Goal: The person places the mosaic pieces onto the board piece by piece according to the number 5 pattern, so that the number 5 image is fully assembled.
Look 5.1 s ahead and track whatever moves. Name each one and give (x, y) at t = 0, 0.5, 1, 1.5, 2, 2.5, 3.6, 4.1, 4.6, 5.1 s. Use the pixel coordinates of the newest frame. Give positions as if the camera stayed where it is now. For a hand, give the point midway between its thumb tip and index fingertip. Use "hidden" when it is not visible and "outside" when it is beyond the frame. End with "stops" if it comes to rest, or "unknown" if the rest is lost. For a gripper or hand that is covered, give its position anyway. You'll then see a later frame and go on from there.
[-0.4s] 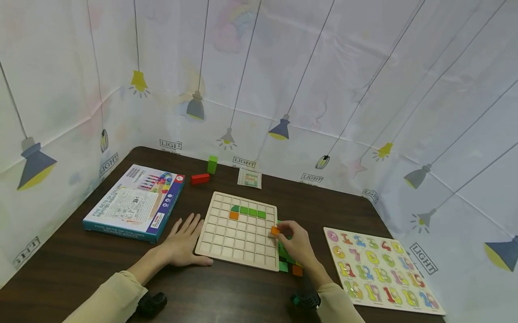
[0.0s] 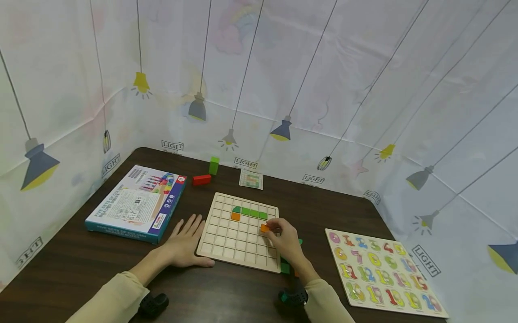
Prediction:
orange square tile: (265, 229) (250, 225) (239, 223) (234, 223) stops
right hand: (275, 225) (261, 222) (250, 220) (245, 220) (246, 219) (261, 217) (300, 221) (295, 220) (295, 223) (301, 235)

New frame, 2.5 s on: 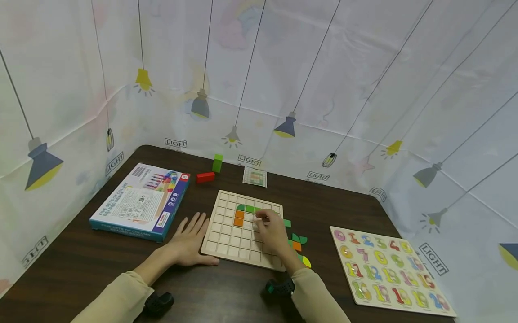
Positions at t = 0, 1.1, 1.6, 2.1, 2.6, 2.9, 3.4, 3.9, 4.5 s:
orange square tile: (297, 247) (297, 247) (297, 247) (297, 247) (297, 247) (296, 245) (296, 245) (296, 244) (293, 236)
right hand: (265, 215) (305, 219) (300, 219) (299, 221) (306, 234) (305, 239) (304, 240) (304, 240) (300, 231)

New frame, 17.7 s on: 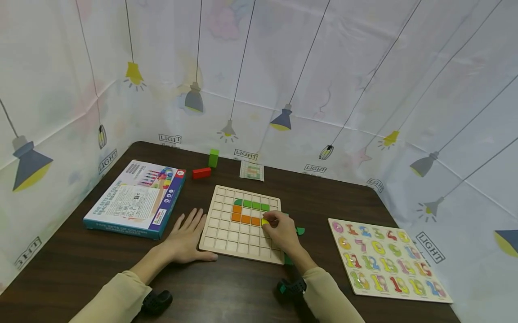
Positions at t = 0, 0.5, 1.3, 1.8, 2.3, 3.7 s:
right hand: (272, 219) (272, 219) (293, 221) (303, 220) (304, 217) (296, 214)

